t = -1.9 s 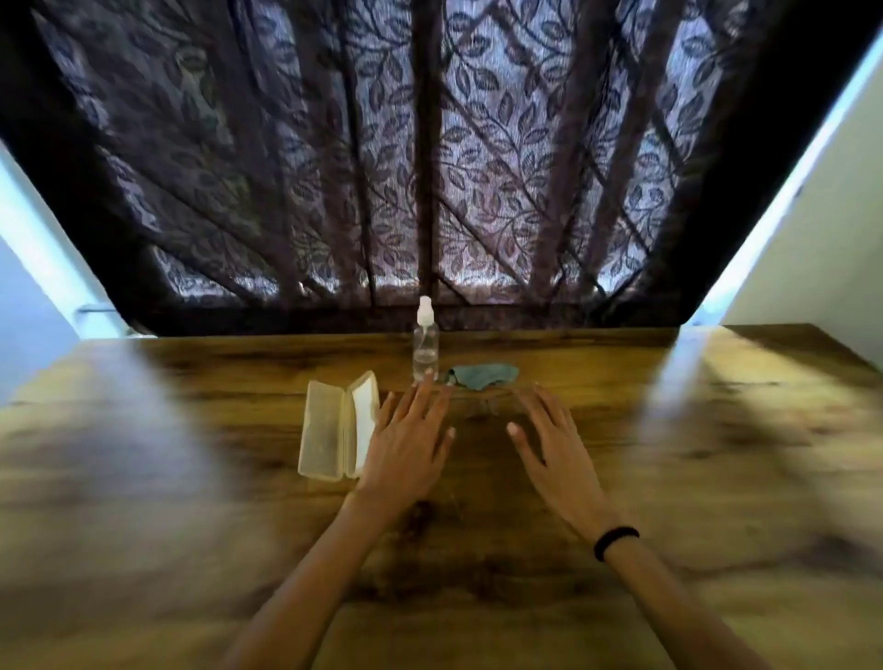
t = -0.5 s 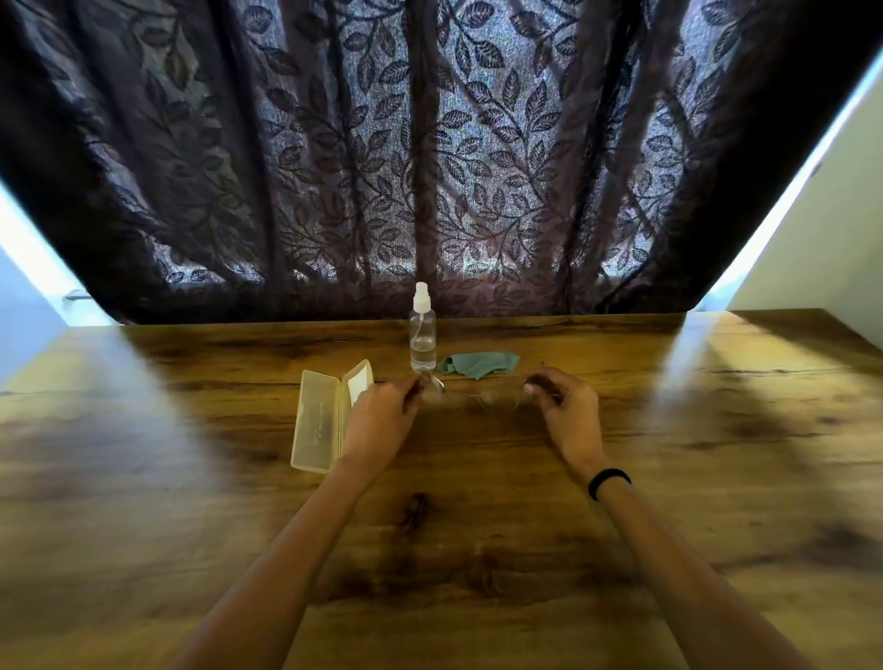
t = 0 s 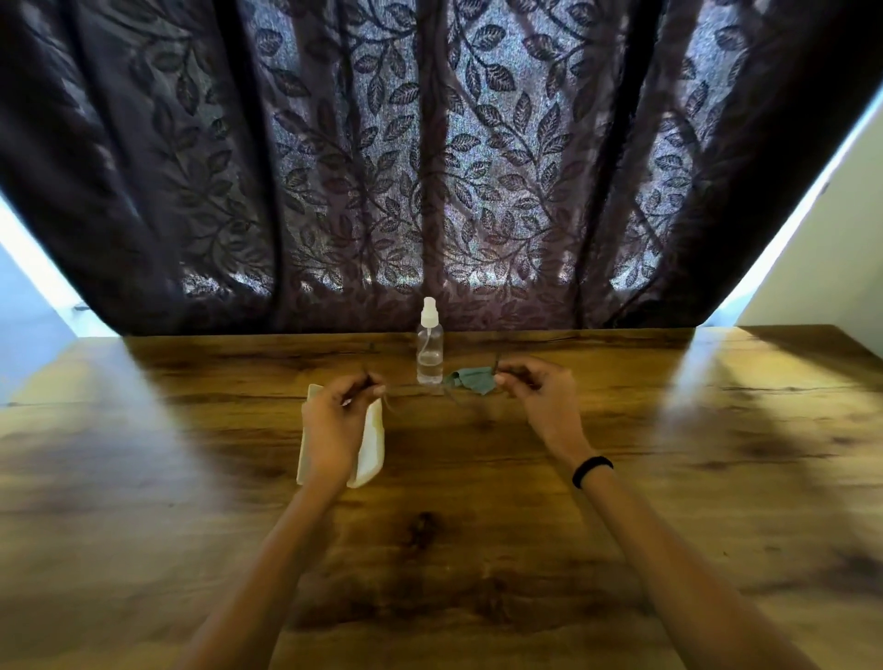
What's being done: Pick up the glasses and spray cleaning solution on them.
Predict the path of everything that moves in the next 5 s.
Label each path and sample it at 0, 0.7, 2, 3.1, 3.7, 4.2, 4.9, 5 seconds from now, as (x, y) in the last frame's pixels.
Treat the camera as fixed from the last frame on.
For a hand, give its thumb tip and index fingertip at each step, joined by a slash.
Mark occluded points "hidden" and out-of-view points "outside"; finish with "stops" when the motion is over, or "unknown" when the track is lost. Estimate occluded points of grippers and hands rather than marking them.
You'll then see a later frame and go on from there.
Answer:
clear-framed eyeglasses: (439, 392) (370, 375) (456, 348) (452, 351) (462, 353) stops
small clear spray bottle: (429, 345) (425, 344) (479, 403) (486, 389) (530, 378) (552, 389) (546, 400) (546, 400)
left hand: (376, 387)/(382, 378) (309, 386)/(309, 375) (404, 354)/(409, 341) (401, 362)/(409, 343) (402, 361)/(413, 341) (400, 358)/(409, 343) (399, 359)/(400, 350) (398, 361)/(400, 352)
right hand: (498, 377)/(496, 364) (421, 354)/(428, 330) (457, 405)/(469, 342) (467, 388)/(480, 331) (510, 373)/(532, 319) (536, 379)/(567, 349) (561, 331)/(565, 323) (549, 328)/(551, 318)

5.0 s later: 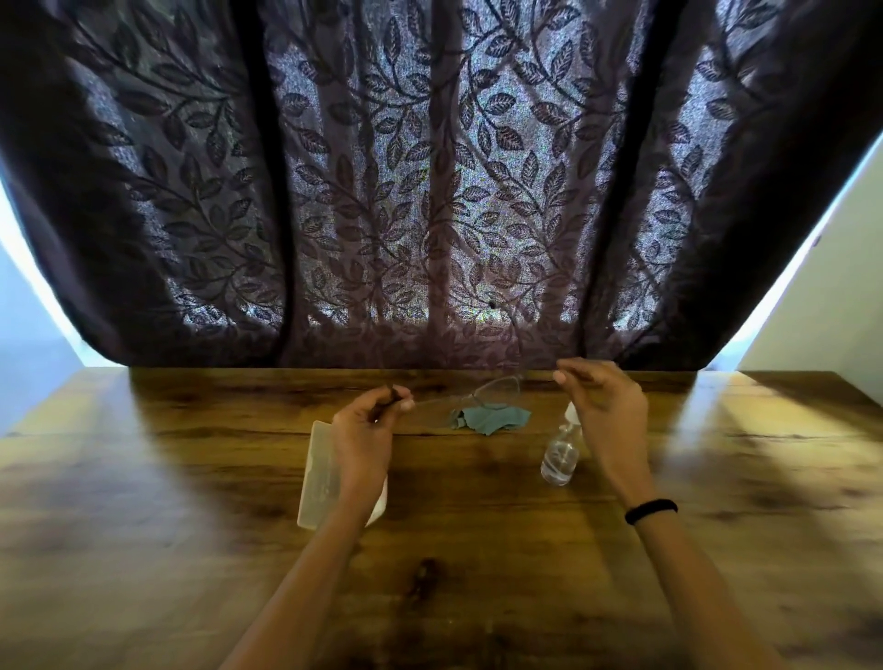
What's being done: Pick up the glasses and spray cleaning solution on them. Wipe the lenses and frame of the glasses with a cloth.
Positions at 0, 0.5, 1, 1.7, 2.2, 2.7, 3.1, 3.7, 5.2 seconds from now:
clear-framed eyeglasses: (465, 397) (466, 396) (492, 389) (490, 383) (483, 381) (475, 381) (475, 381) (475, 382) (453, 369)
small clear spray bottle: (563, 448) (563, 448) (563, 448) (563, 448) (569, 435) (543, 437) (537, 428) (493, 436) (574, 439)
left hand: (405, 402)/(407, 392) (408, 406)/(408, 396) (418, 384)/(408, 350) (444, 367)/(451, 356) (428, 379)/(430, 362) (420, 385)/(424, 369) (420, 387)/(424, 369) (424, 390)/(428, 374) (401, 382)/(399, 372)
right hand: (555, 373)/(557, 363) (522, 367)/(522, 369) (500, 363)/(501, 368) (514, 367)/(515, 346) (549, 432)/(587, 382) (517, 422)/(538, 366) (509, 406)/(525, 359) (460, 424)/(478, 373) (510, 407)/(499, 393)

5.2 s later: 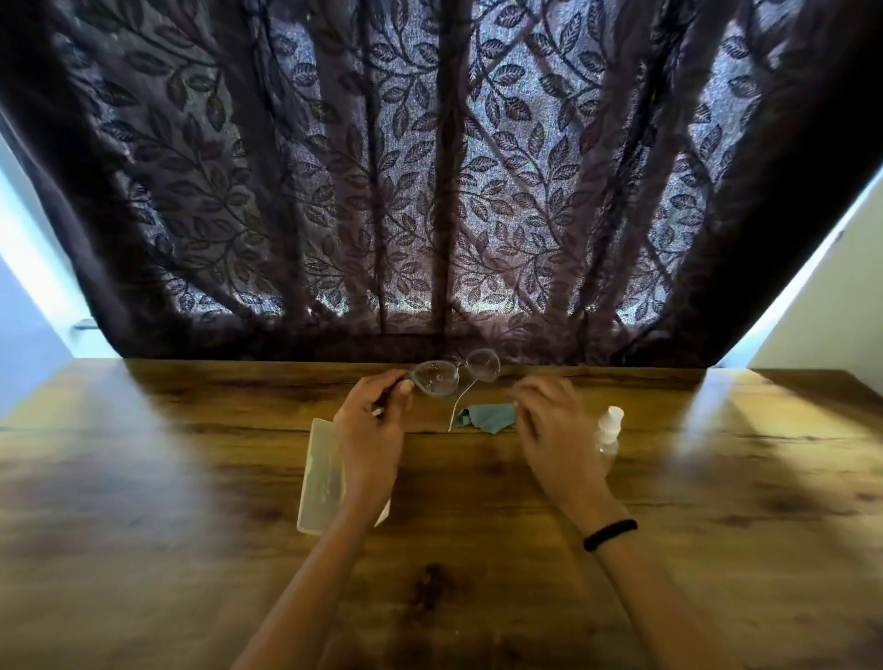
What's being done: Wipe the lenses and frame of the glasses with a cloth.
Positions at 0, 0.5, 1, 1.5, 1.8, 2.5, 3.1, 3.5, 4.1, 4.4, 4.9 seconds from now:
clear-framed eyeglasses: (461, 369) (449, 362) (449, 359) (438, 368) (469, 345) (466, 352) (469, 352) (469, 347) (463, 349) (458, 353) (465, 357)
teal cleaning cloth: (488, 417) (484, 405) (472, 404) (480, 367) (466, 379) (496, 384) (495, 384) (461, 400) (453, 392) (486, 391) (514, 360)
left hand: (406, 382)/(405, 371) (394, 378)/(404, 359) (397, 375)/(405, 369) (414, 379)/(419, 370) (416, 375)/(422, 364) (414, 377)/(419, 361) (419, 377)/(426, 365) (411, 373)/(416, 356) (407, 376)/(411, 351) (399, 378)/(406, 361) (401, 379)/(410, 372)
right hand: (520, 407)/(508, 393) (475, 421)/(468, 401) (495, 393)/(493, 394) (526, 342)/(509, 347) (469, 369)/(463, 348) (477, 370)/(470, 353) (477, 372)/(471, 351) (448, 401)/(437, 374) (444, 391)/(433, 368) (481, 394)/(478, 369) (510, 359)/(504, 338)

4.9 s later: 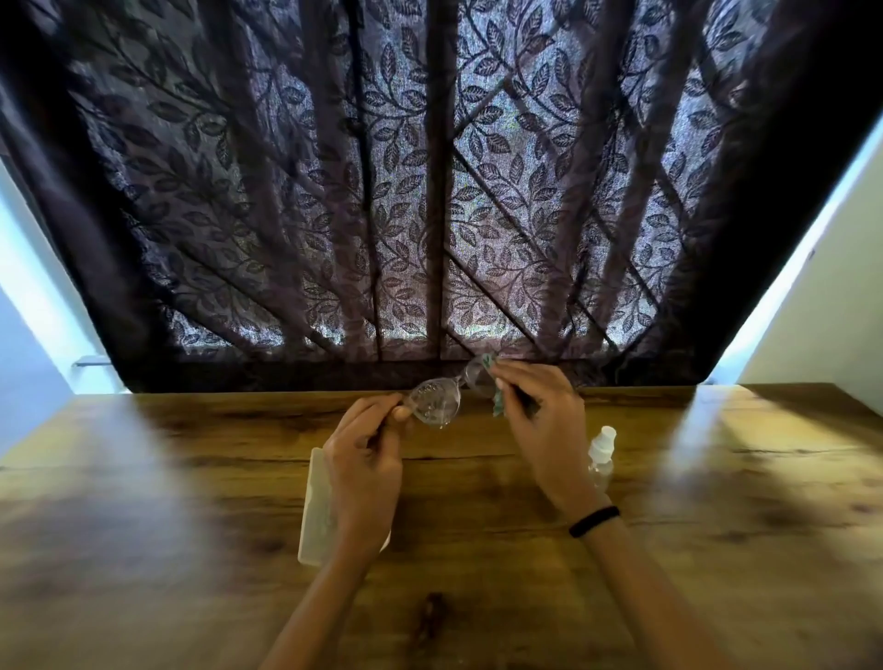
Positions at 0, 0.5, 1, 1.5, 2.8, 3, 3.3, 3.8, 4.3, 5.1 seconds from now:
clear-framed eyeglasses: (459, 383) (464, 381) (467, 383) (463, 388) (459, 375) (461, 374) (465, 379) (453, 380) (443, 376) (436, 376)
teal cleaning cloth: (499, 387) (513, 385) (511, 386) (488, 398) (477, 392) (487, 388) (507, 387) (488, 490) (503, 499) (503, 499)
left hand: (398, 406)/(407, 399) (404, 407)/(413, 396) (410, 404)/(419, 397) (408, 409)/(417, 393) (412, 402)/(419, 393) (409, 405)/(418, 396) (399, 409)/(408, 398) (386, 408)/(403, 402) (377, 413)/(393, 400) (396, 415)/(393, 371)
right hand: (503, 384)/(497, 363) (510, 371)/(501, 350) (503, 375)/(493, 355) (487, 400)/(477, 376) (478, 391)/(467, 366) (491, 369)/(477, 349) (517, 370)/(504, 357) (490, 483)/(483, 467) (497, 421)/(494, 407) (499, 395)/(495, 386)

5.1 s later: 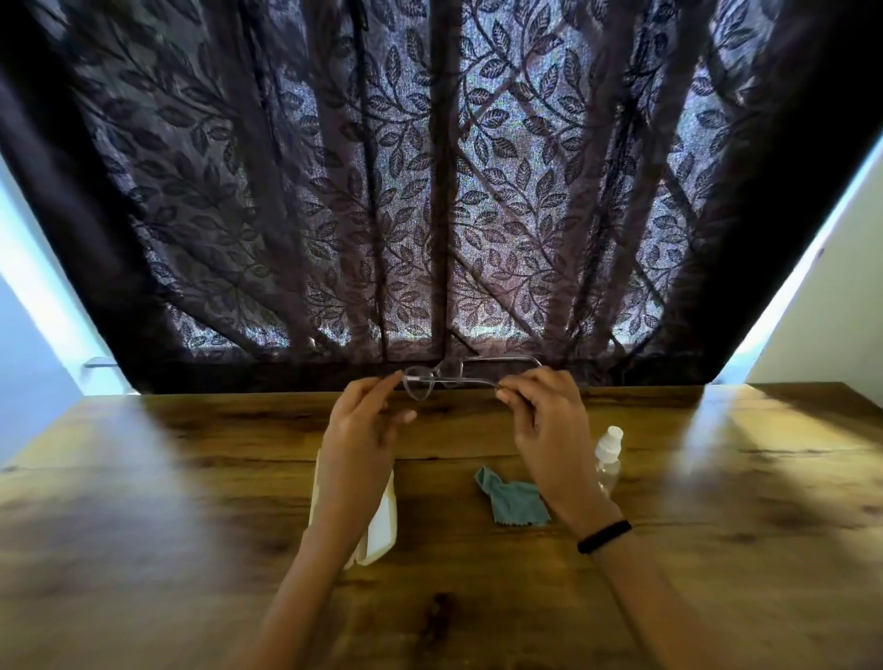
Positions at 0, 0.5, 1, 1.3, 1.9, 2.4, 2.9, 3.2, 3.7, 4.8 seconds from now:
clear-framed eyeglasses: (441, 376) (434, 393) (424, 386) (435, 391) (459, 394) (452, 393) (458, 389) (450, 383) (451, 381) (455, 388)
teal cleaning cloth: (513, 499) (513, 499) (513, 499) (491, 495) (444, 413) (433, 444) (436, 437) (428, 428) (426, 423) (500, 396)
left hand: (402, 415)/(399, 371) (397, 418)/(400, 406) (372, 414)/(375, 402) (377, 415)/(386, 402) (398, 419)/(408, 387) (386, 414)/(396, 393) (392, 413)/(397, 392) (386, 408)/(389, 389) (384, 407)/(391, 382) (385, 419)/(394, 395)
right hand: (505, 394)/(501, 386) (490, 406)/(484, 397) (503, 447)/(495, 440) (497, 493)/(477, 469) (453, 409)/(449, 381) (436, 431)/(414, 401) (444, 438)/(422, 410) (425, 436)/(415, 393) (452, 435)/(447, 392) (502, 375)/(504, 357)

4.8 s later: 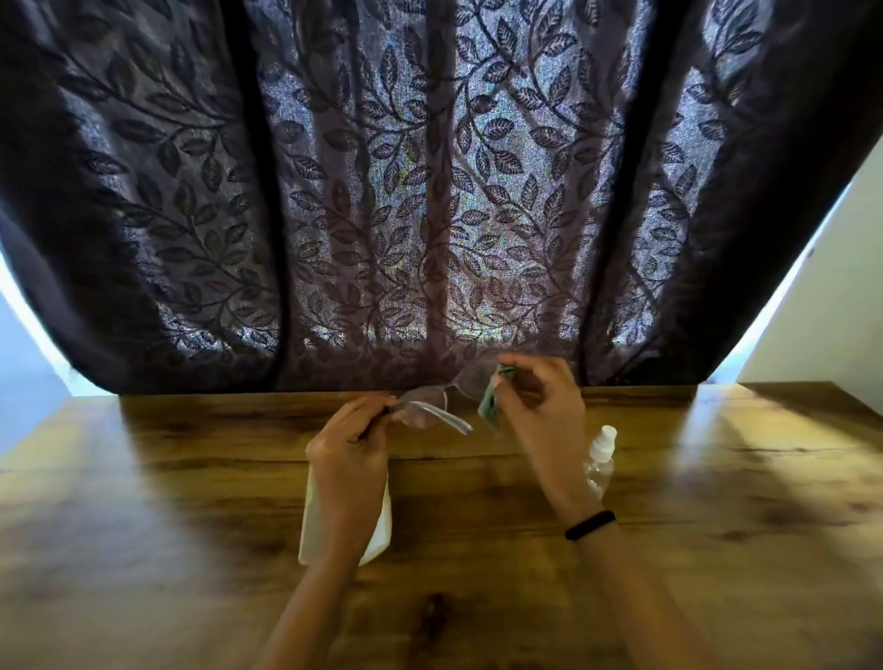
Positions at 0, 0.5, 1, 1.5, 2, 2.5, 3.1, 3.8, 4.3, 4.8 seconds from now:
clear-framed eyeglasses: (450, 388) (445, 395) (442, 389) (443, 397) (449, 401) (450, 401) (449, 400) (460, 415) stops
teal cleaning cloth: (494, 397) (486, 416) (483, 387) (474, 412) (474, 419) (471, 422) (482, 411) (485, 419) (494, 417) (494, 425)
left hand: (379, 419)/(388, 395) (371, 415)/(384, 391) (368, 407)/(379, 385) (373, 411)/(383, 385) (383, 418)/(391, 390) (381, 418)/(391, 389) (398, 416)/(395, 398) (413, 438)/(408, 418) (412, 438)/(407, 422) (414, 444)/(414, 423)
right hand: (497, 375)/(499, 357) (483, 410)/(457, 388) (493, 400)/(476, 371) (471, 422)/(466, 389) (477, 412)/(475, 381) (472, 416)/(475, 389) (493, 402)/(476, 379) (487, 406)/(497, 403) (489, 398)/(498, 393) (472, 417)/(482, 411)

